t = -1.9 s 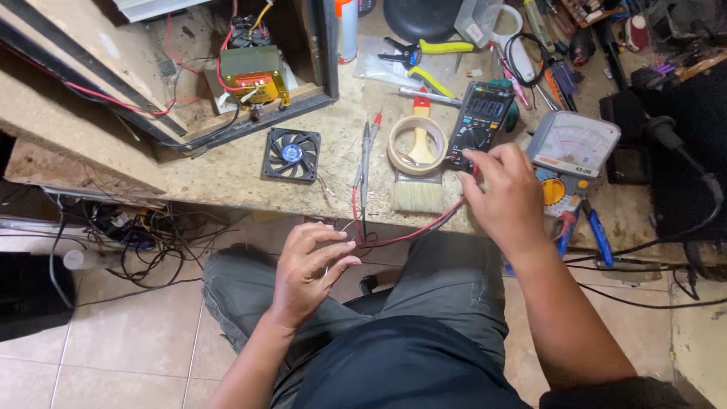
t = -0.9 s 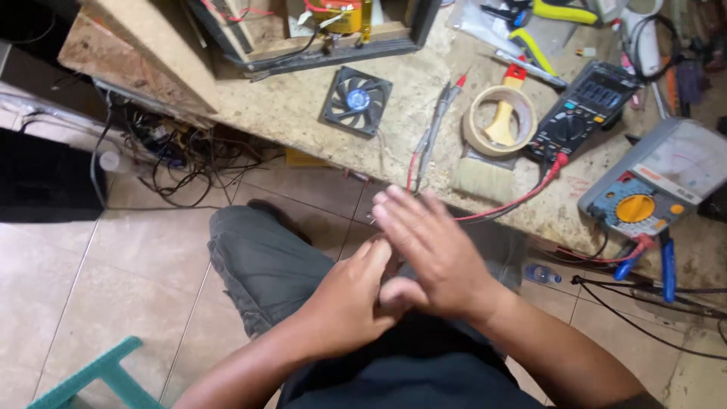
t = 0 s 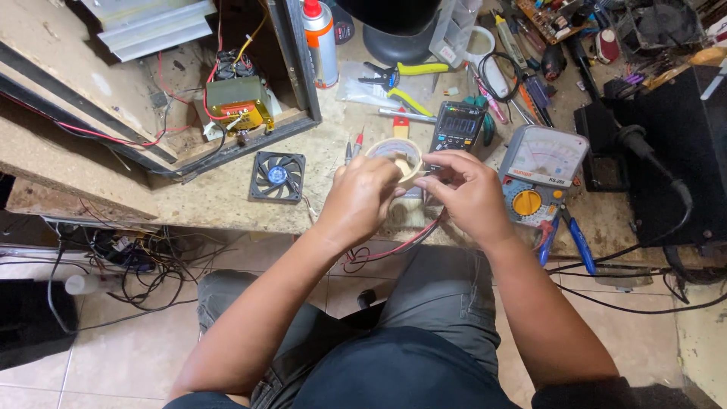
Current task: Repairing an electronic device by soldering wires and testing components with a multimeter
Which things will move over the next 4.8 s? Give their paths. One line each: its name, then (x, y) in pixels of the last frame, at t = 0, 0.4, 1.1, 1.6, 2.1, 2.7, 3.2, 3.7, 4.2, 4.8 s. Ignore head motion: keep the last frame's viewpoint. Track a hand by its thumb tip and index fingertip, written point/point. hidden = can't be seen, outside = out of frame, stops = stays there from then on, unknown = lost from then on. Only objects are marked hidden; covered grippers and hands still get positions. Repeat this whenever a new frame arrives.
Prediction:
roll of masking tape: (394, 161) (393, 154) (377, 185) (410, 190) (436, 204) (515, 134) (555, 135) (542, 161) (526, 189) (526, 189)
small piece of masking tape: hidden hidden hidden hidden hidden (610, 242) (602, 258) (581, 244) (541, 241) (387, 241)
left hand: (400, 191)/(398, 184) (408, 185)/(402, 180) (402, 205)/(412, 189) (428, 202)/(432, 199) (471, 213)/(476, 212) (562, 176)/(605, 137) (546, 168)/(603, 143) (521, 188)/(572, 174) (509, 215)/(533, 194) (315, 213)/(299, 208)
right hand: (419, 183)/(423, 157) (424, 167)/(426, 165) (418, 196)/(417, 183) (446, 202)/(445, 199) (483, 215)/(484, 210) (608, 255)/(625, 242) (604, 265)/(631, 253) (588, 254)/(597, 246) (548, 245)/(554, 234) (387, 240)/(385, 230)

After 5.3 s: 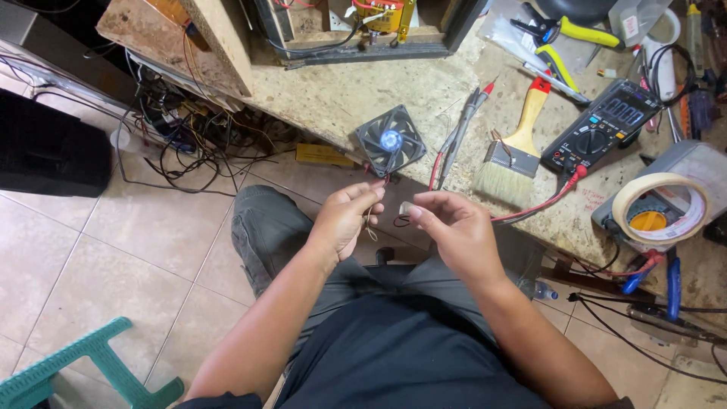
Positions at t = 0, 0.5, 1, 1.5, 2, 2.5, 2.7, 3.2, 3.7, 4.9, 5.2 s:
small piece of masking tape: (406, 209) (387, 189) (380, 192) (375, 193) (380, 189) (376, 192) (372, 189) (369, 187) (363, 195) (357, 193) (366, 193)
small black cooling fan: (391, 141) (393, 145) (392, 149) (386, 150) (386, 146) (383, 148) (383, 148) (382, 148) (363, 149) (360, 147) (362, 141)
thin white fan wire: (370, 231) (366, 233) (360, 233) hidden hidden hidden hidden hidden (355, 238) stops
left hand: (383, 193)/(383, 186) (383, 199)/(383, 192) (378, 200)/(379, 192) (363, 201)/(371, 188) (363, 201)/(369, 193) (370, 195)/(370, 189) (368, 192)/(368, 189) (365, 191)/(367, 189) (369, 194)/(365, 192) (359, 199)/(336, 197) (365, 193)/(351, 187)
right hand: (410, 212)/(416, 198) (381, 186)/(391, 180) (377, 189)/(390, 183) (379, 187)/(388, 183) (374, 195)/(391, 176) (375, 194)/(387, 177) (377, 190)/(387, 180) (371, 188)/(376, 188) (362, 189)/(353, 189) (354, 189)/(361, 190) (369, 180)/(367, 182)

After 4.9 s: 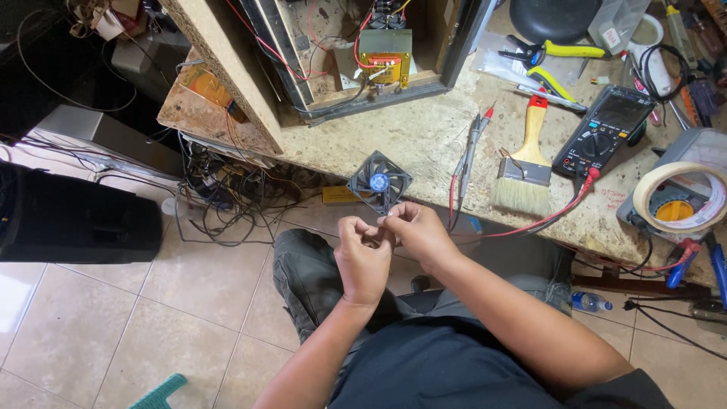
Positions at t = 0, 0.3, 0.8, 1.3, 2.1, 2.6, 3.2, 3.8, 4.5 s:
small piece of masking tape: (383, 224) (390, 223) (395, 218) hidden hidden (392, 185) stops
small black cooling fan: (379, 183) (381, 177) (386, 171) (378, 149) (379, 137) stops
thin white fan wire: (385, 262) (385, 261) (383, 249) (382, 236) (387, 221) (391, 211) stops
black-tipped multimeter probe: (469, 151) (469, 151) (469, 151) (469, 151) (469, 151) (474, 126) (372, 237) (316, 182) (344, 136)
red-tipped multimeter probe: (479, 131) (479, 131) (479, 131) (479, 131) (479, 131) (483, 123) (471, 143) (553, 103) (416, 131)
left hand: (385, 229)/(364, 230) (389, 222)/(376, 219) (391, 221)/(372, 208) (389, 196)/(368, 185) (459, 195)/(449, 186) (480, 156)/(475, 141) (373, 242)/(387, 227) (327, 171)/(335, 144) (357, 110)/(350, 96)
right hand: (380, 221)/(386, 221) (391, 210)/(390, 213) (391, 208)/(387, 215) (386, 175)/(382, 186) (553, 164)/(627, 135) (557, 164)/(619, 134) (492, 146)/(483, 146) (549, 87)/(545, 91) (403, 127)/(403, 114)

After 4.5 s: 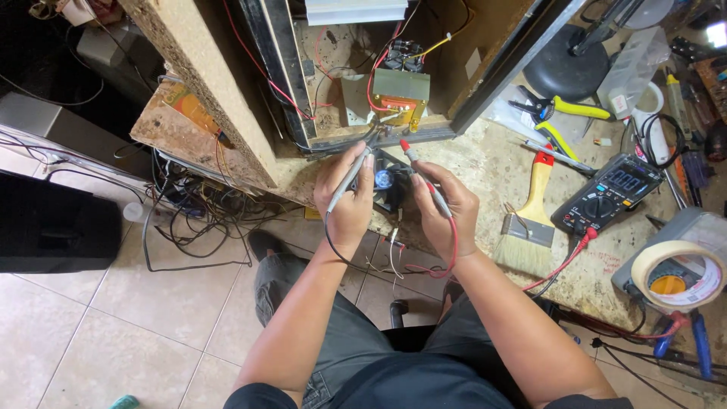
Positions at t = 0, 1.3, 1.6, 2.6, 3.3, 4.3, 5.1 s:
thin white fan wire: (393, 264) (393, 264) (393, 264) hidden (407, 277) (377, 234) (376, 231)
black-tipped multimeter probe: (349, 178) (354, 172) (355, 168) (442, 290) (508, 175) stops
red-tipped multimeter probe: (426, 180) (423, 177) (422, 177) (434, 245) (518, 181) stops
soldering iron: outside outside outside outside outside hidden (473, 182)
left hand: (369, 157)/(363, 143) (379, 153)/(378, 137) (382, 152)/(381, 137) (416, 272)/(407, 259) (360, 258)/(358, 252) (384, 150)/(386, 143) (375, 144)/(378, 136)
right hand: (416, 179)/(417, 165) (420, 173)/(422, 160) (424, 175)/(425, 159) (413, 284)/(412, 273) outside outside (472, 190)/(476, 180)

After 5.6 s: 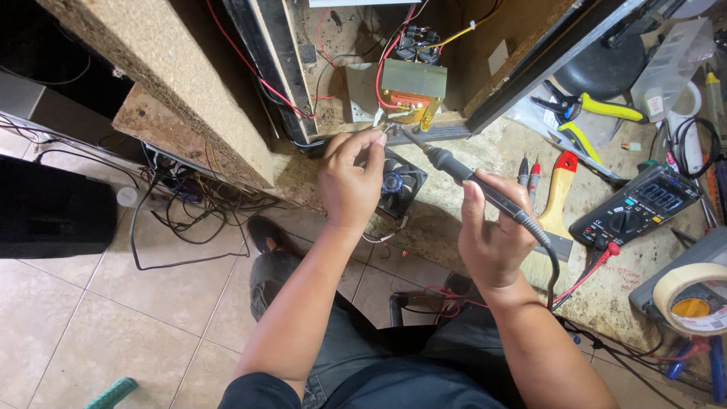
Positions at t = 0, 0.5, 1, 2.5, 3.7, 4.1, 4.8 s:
soldering iron: (475, 182) (469, 174) (467, 171) (484, 193) (496, 197) stops
right hand: (475, 183)/(482, 177) (472, 175)/(477, 169) (470, 175)/(475, 166) (496, 201)/(501, 190) (499, 206)/(506, 196) (503, 212)/(509, 199) (504, 211)/(511, 199)

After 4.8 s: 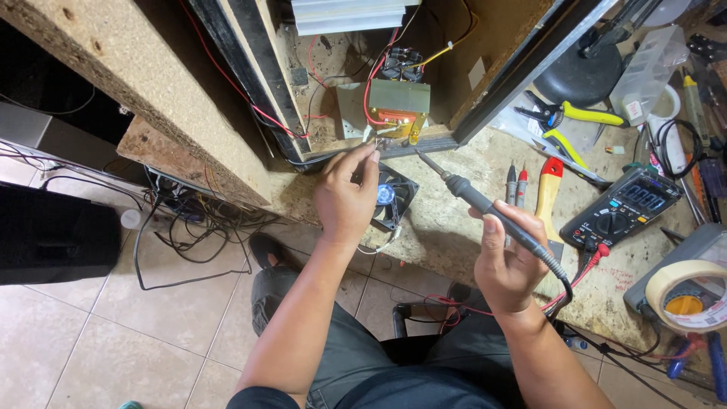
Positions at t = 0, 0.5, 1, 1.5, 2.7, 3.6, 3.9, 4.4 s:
soldering iron: (485, 207) (481, 201) (483, 199) (479, 198) (467, 192) stops
right hand: (491, 218)/(496, 206) (486, 210)/(492, 200) (487, 207)/(493, 197) (481, 204)/(487, 195) (467, 197)/(472, 186) stops

